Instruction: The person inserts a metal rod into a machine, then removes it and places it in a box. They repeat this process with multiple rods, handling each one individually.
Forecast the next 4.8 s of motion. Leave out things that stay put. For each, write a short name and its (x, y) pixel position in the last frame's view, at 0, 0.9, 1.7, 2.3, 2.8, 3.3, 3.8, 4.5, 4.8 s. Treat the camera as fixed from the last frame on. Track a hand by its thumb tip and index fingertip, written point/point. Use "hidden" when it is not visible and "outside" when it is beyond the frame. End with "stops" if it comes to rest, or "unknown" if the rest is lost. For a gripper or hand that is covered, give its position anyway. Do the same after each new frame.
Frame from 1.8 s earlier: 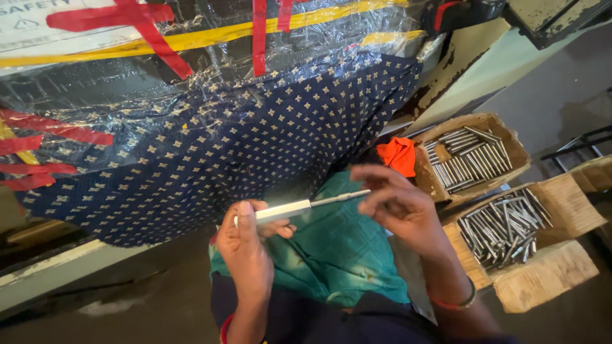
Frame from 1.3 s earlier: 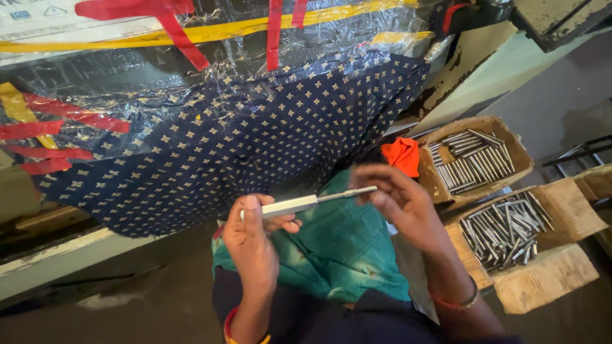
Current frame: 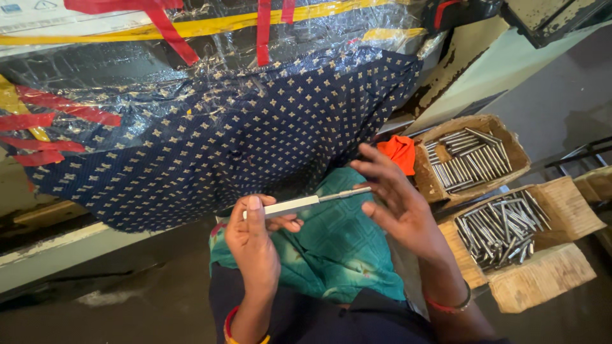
thin threaded metal rod: (338, 196) (337, 200) (337, 203) (334, 203) (332, 202) (333, 204) stops
right hand: (367, 205)/(363, 186) (362, 206)/(357, 186) (360, 203)/(348, 190) (356, 209)/(345, 192) (348, 211)/(341, 201) (355, 211)/(345, 201) (348, 214)/(342, 204) stops

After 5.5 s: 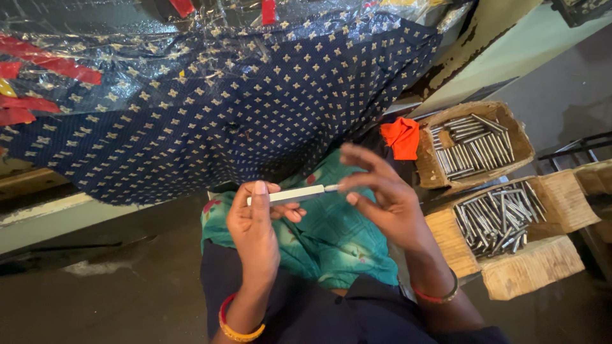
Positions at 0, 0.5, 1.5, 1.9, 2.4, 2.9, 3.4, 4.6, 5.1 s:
thin threaded metal rod: (329, 188) (327, 190) (328, 192) (332, 195) (330, 196) (329, 197) (326, 199) (333, 200) (322, 192)
right hand: (354, 200)/(349, 187) (356, 192)/(351, 169) (349, 195)/(343, 163) (351, 189)/(343, 195) (350, 197)/(344, 191) (352, 200)/(345, 187) (355, 196)/(347, 185) (367, 186)/(361, 183) (359, 183)/(352, 185)

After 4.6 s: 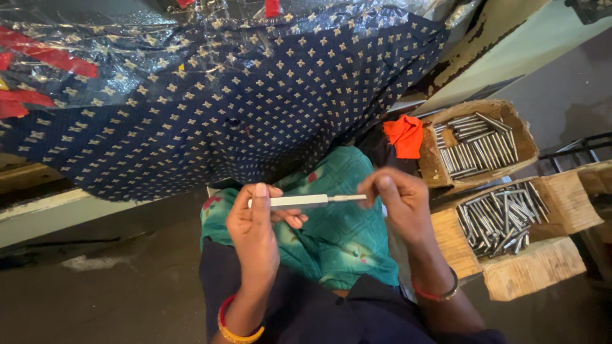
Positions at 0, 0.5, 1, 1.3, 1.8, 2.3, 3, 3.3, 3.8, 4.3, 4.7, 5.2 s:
silver hexagonal metal sleeve: (288, 203) (277, 199) (284, 203) (284, 202) (289, 199) (307, 223) (344, 227) (344, 232) (346, 232) (351, 229) (338, 220) (331, 210)
thin threaded metal rod: (335, 199) (324, 190) (332, 199) (333, 198) (339, 192) (339, 204) (356, 197) (358, 201) (363, 199) (371, 188) (365, 184) (383, 177)
left hand: (258, 188)/(277, 195) (249, 188)/(269, 193) (255, 189)/(275, 196) (256, 190)/(275, 196) (263, 189)/(280, 193) (289, 199)/(311, 197) (316, 226)/(340, 213) (302, 203)/(334, 206) (307, 204)/(349, 210) (315, 214)/(351, 222) (301, 200)/(342, 211) (278, 193)/(316, 197)
right hand: (369, 185)/(363, 182) (362, 182)/(354, 184) (364, 182)/(352, 183) (348, 196)/(339, 192) (348, 194)/(342, 182) (348, 202)/(349, 186) (363, 195)/(356, 173) (369, 194)/(362, 173) (377, 193)/(370, 173) (381, 180)/(374, 161) (378, 178)/(375, 161) (397, 174)/(394, 159)

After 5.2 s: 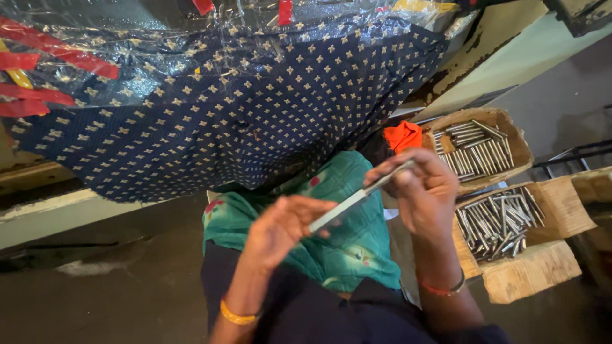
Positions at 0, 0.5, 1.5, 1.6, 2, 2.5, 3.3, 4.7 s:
silver hexagonal metal sleeve: (337, 211) (333, 212) (302, 215) (297, 214) (291, 222) (290, 221) (284, 222) (282, 223)
thin threaded metal rod: (385, 179) (380, 189) (347, 194) (341, 193) (341, 208) (340, 204) (334, 205) (333, 202)
left hand: (285, 195)/(321, 199) (332, 220)/(344, 202) (297, 206)/(314, 224) (291, 204)/(309, 221) (287, 205)/(289, 233) (282, 206)/(287, 232) (274, 207)/(287, 230) (271, 209)/(287, 226)
right hand: (399, 176)/(396, 162) (389, 181)/(399, 173) (354, 196)/(351, 182) (353, 207)/(346, 191) (348, 207)/(338, 190) (348, 206)/(341, 197) (350, 208)/(345, 198) (368, 191)/(362, 204)

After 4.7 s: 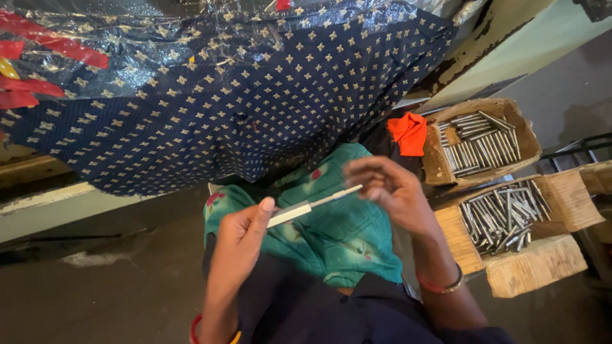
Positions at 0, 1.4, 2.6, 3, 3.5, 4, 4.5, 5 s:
right hand: (370, 186)/(364, 199) (354, 196)/(351, 195) (358, 190)/(355, 184) (362, 190)/(356, 185) (361, 192)/(356, 182) (364, 182)/(360, 185) (368, 190)/(360, 182) (364, 188)/(360, 183)

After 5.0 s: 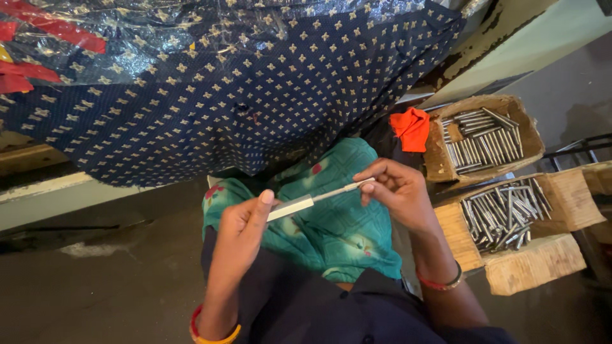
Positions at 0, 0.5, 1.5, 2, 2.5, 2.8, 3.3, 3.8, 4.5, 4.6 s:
silver hexagonal metal sleeve: (281, 211) (285, 212) (257, 197) (303, 221) (298, 217) (293, 216) (287, 214) (286, 215) (278, 219) (281, 221)
thin threaded metal rod: (343, 189) (347, 191) (352, 194) (340, 217) (334, 222) (330, 219) (315, 224) (310, 231) (314, 224) (316, 226)
left hand: (267, 196)/(287, 211) (269, 197)/(289, 213) (278, 211)/(283, 205) (331, 226)/(332, 223) (323, 223)/(328, 220) (314, 219)/(321, 214) (299, 217)/(310, 214) (293, 218)/(306, 221) (297, 214)/(309, 215) (299, 215)/(313, 215)
right hand: (367, 184)/(363, 178) (368, 178)/(367, 181) (376, 178)/(366, 179) (344, 215)/(340, 210) (350, 212)/(340, 209) (349, 205)/(337, 202) (338, 208)/(324, 207) (332, 213)/(319, 213) (337, 206)/(324, 207) (337, 205)/(325, 206)

